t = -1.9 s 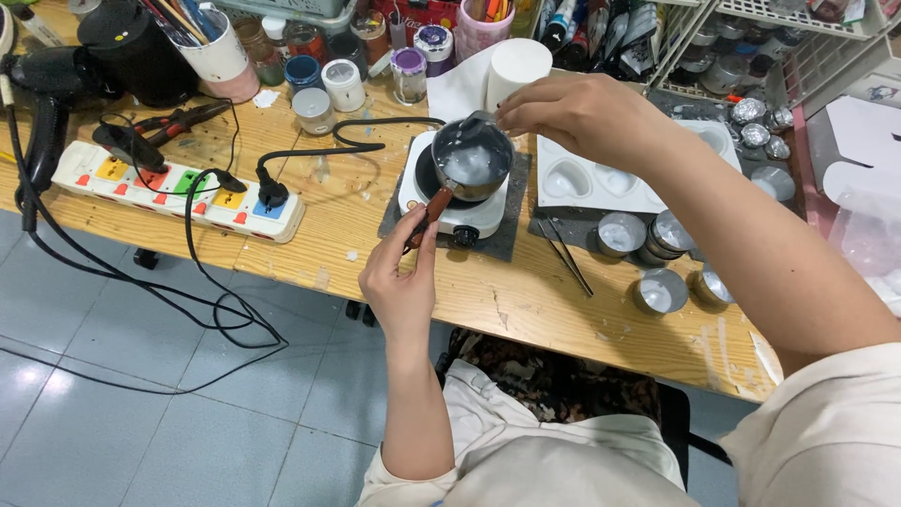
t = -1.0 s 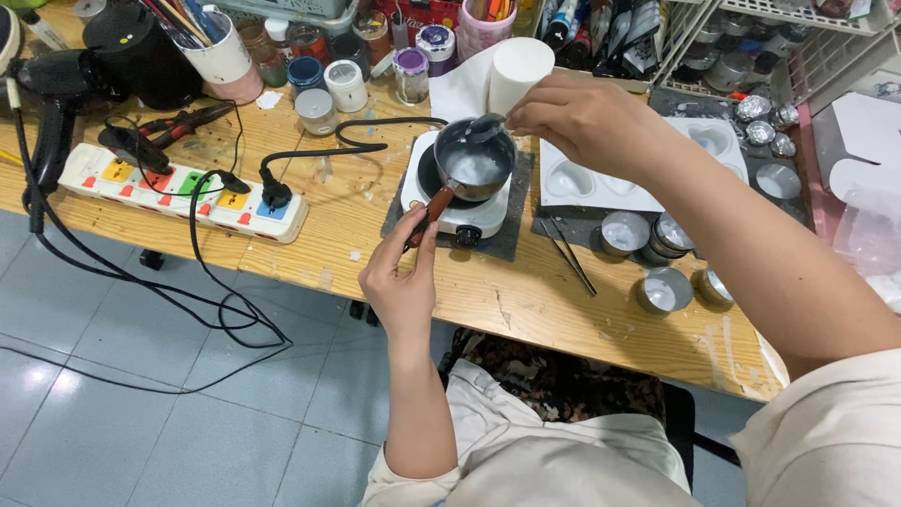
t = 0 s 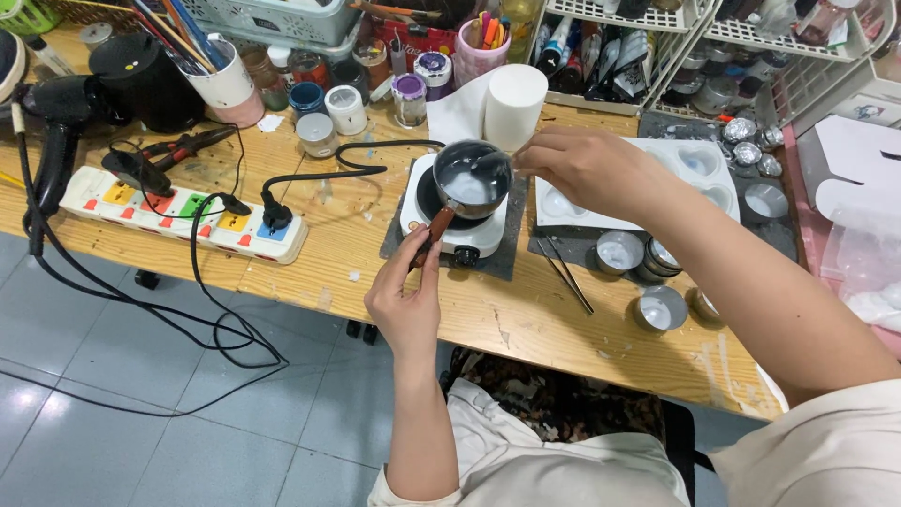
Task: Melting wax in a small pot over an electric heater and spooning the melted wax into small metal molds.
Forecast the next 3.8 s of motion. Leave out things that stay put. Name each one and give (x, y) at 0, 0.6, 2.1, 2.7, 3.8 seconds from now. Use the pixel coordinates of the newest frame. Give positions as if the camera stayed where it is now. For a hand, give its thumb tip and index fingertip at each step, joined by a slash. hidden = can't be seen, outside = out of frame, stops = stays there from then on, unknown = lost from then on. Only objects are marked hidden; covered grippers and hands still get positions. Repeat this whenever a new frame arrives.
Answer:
metal spoon: (510, 156) (506, 157) (501, 174) (490, 193) (501, 168)
right hand: (530, 175)/(520, 166) (520, 175)/(511, 162) (513, 193)/(512, 181) (529, 222)/(492, 200) (522, 170)/(514, 159)

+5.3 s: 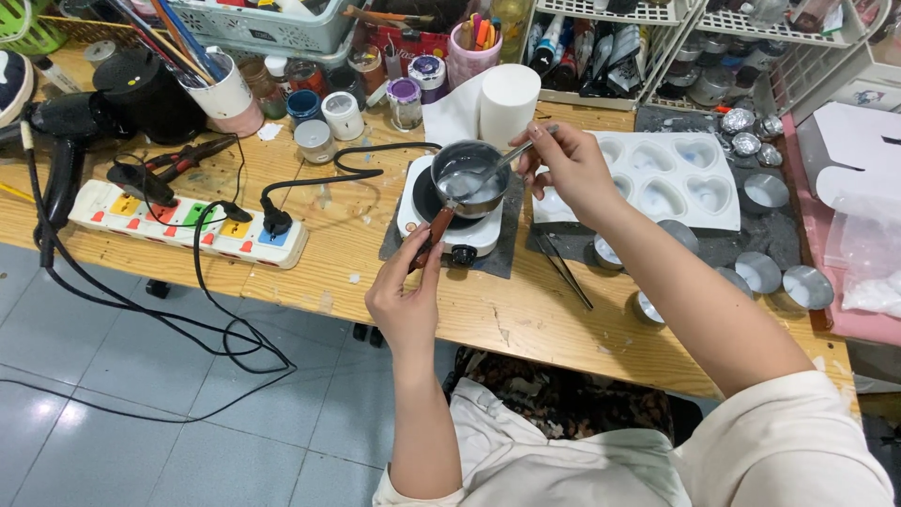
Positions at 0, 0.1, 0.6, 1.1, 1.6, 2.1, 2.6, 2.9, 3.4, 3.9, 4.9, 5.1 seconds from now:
metal spoon: (507, 159) (512, 165) (510, 147) (501, 170) (499, 171) (514, 169) (534, 164) (533, 171) (526, 180) (550, 175) (537, 181) (525, 185)
left hand: (440, 251)/(425, 229) (440, 250)/(424, 228) (439, 250)/(425, 229) (439, 249)/(424, 228) (437, 250)/(423, 228) (437, 249)/(422, 229) (436, 249)/(424, 229) (435, 249)/(423, 229) (421, 250)/(409, 231) stops
right hand: (536, 128)/(518, 145) (544, 128)/(530, 148) (542, 120)/(533, 133) (511, 191)/(504, 179) (512, 191)/(499, 177) (537, 186)/(527, 181) (567, 190)/(559, 185) (573, 192)/(563, 185) (565, 203)/(555, 194) (599, 193)/(580, 182) (583, 204)/(563, 190) (563, 215)/(549, 201)

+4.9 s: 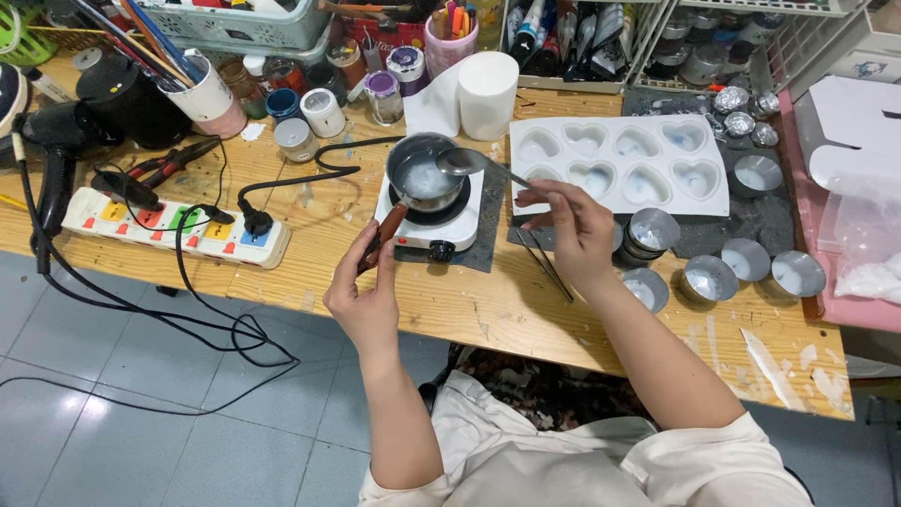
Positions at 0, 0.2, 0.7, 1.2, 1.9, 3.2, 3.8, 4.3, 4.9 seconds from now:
metal spoon: (504, 173) (492, 178) (440, 168) (441, 151) (428, 163) (454, 154) (454, 155) (450, 160) (440, 164)
right hand: (551, 195)/(532, 181) (532, 207)/(517, 194) (453, 177)/(449, 167) (456, 162)/(455, 152) (445, 169)/(440, 163) (466, 159)/(469, 154) (471, 162)/(469, 157) (464, 173)/(461, 163) (457, 173)/(452, 165)

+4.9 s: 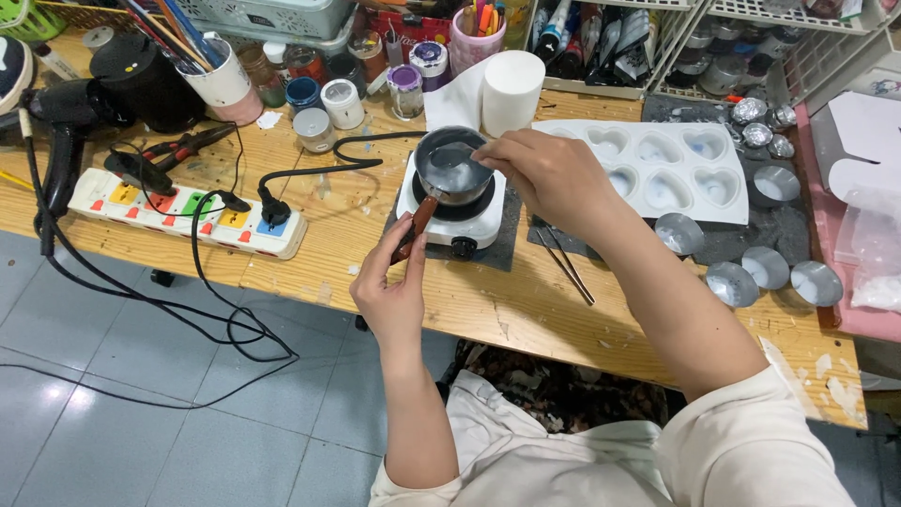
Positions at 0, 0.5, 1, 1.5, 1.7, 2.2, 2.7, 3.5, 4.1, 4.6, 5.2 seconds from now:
metal spoon: (472, 156) (487, 149) (481, 157) (468, 166) (471, 173) (462, 164) (478, 157) (499, 155) (473, 166) (498, 169) (581, 164)
left hand: (423, 239)/(409, 220) (423, 239)/(408, 220) (423, 239)/(408, 220) (422, 239)/(408, 221) (422, 239)/(408, 220) (425, 239)/(411, 220) (424, 239)/(410, 221) (425, 241)/(410, 222) (426, 241)/(411, 221) (426, 242)/(411, 222) (441, 237)/(427, 218)
right hand: (489, 166)/(484, 158) (501, 154)/(499, 147) (494, 163)/(494, 157) (489, 181)/(480, 171) (493, 182)/(485, 173) (481, 171)/(477, 166) (487, 162)/(494, 159) (512, 132)/(510, 141) (480, 170)/(484, 166) (508, 183)/(507, 175) (635, 167)/(612, 162)

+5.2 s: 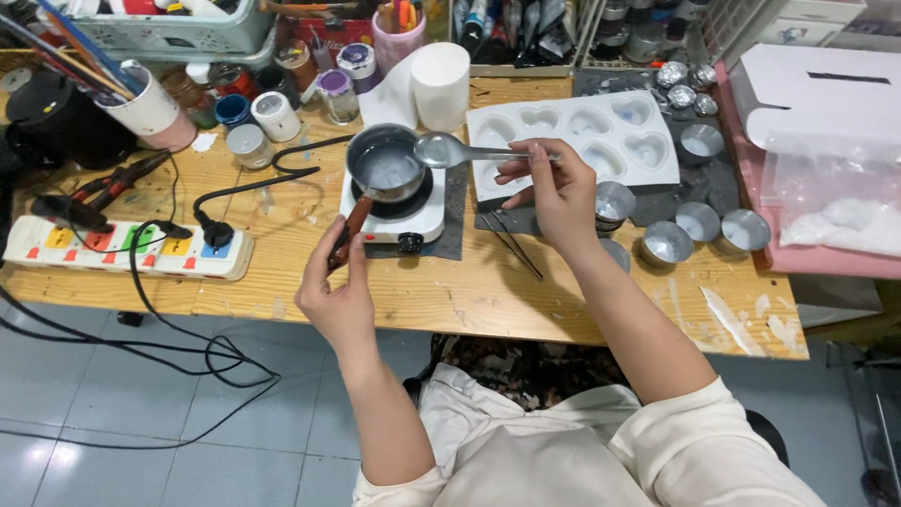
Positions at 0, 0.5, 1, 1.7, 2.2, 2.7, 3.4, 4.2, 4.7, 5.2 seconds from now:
metal spoon: (486, 152) (791, 129) (803, 170) (798, 166) (791, 166) (782, 169) (760, 172) (798, 68) (722, 122) (708, 169)
small round metal mold cup: (697, 221) (697, 221) (697, 221) (697, 221) (680, 220) (699, 169) (574, 158) (573, 165) (579, 174) (582, 167)
left hand: (359, 238)/(341, 221) (401, 235)/(359, 212) (590, 231)/(589, 220) (731, 228)/(734, 195) (700, 237)/(695, 192) (730, 197)/(765, 131) (628, 164)/(600, 120) (560, 135)/(583, 128) (566, 138)/(591, 136) (576, 139)/(588, 123)
right hand: (534, 150)/(515, 147) (836, 140)/(811, 140) (821, 170)/(817, 171) (814, 171)/(810, 169) (815, 167)/(806, 168) (805, 170)/(795, 169) (787, 177)/(776, 174) (814, 133)/(808, 111) (688, 153)/(676, 151) (667, 163)/(655, 161)

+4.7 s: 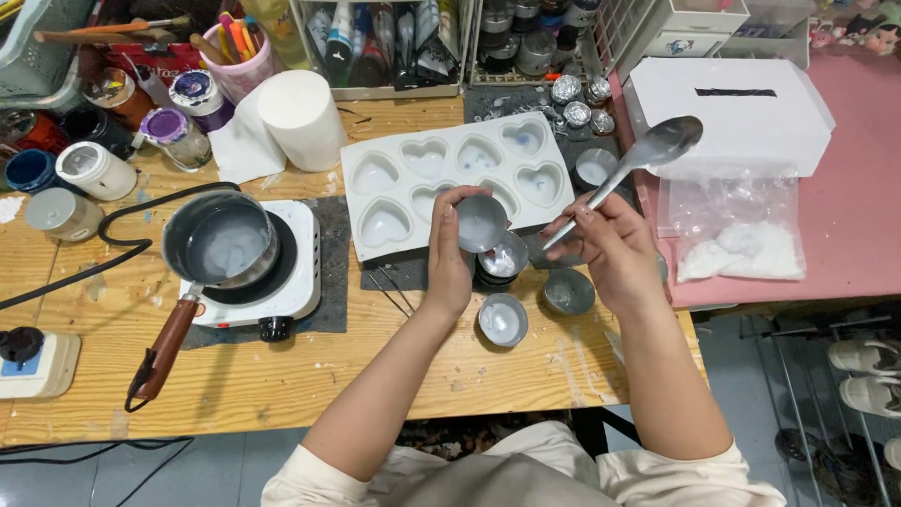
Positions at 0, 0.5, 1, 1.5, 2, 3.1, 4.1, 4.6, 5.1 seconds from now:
metal spoon: (619, 175) (608, 232) (583, 257) (578, 266) (562, 274) (547, 274) (548, 269) (545, 271) (569, 241)
small round metal mold cup: (479, 223) (491, 209) (510, 221) (506, 223) (496, 225) (480, 231) (488, 235) stops
left hand: (445, 207)/(478, 193) (456, 209)/(474, 177) (483, 217)/(502, 189) (472, 215)/(497, 192) (459, 208)/(492, 198) (450, 199)/(485, 214) (454, 205)/(491, 221) (458, 205)/(489, 225) (464, 209)/(496, 227)
right hand: (586, 211)/(574, 206) (563, 227)/(552, 222) (544, 234)/(548, 226) (536, 236)/(541, 227) (521, 253)/(528, 251) (503, 263)/(503, 260) (503, 248)/(510, 245) (500, 250)/(504, 248) (522, 237)/(521, 231)

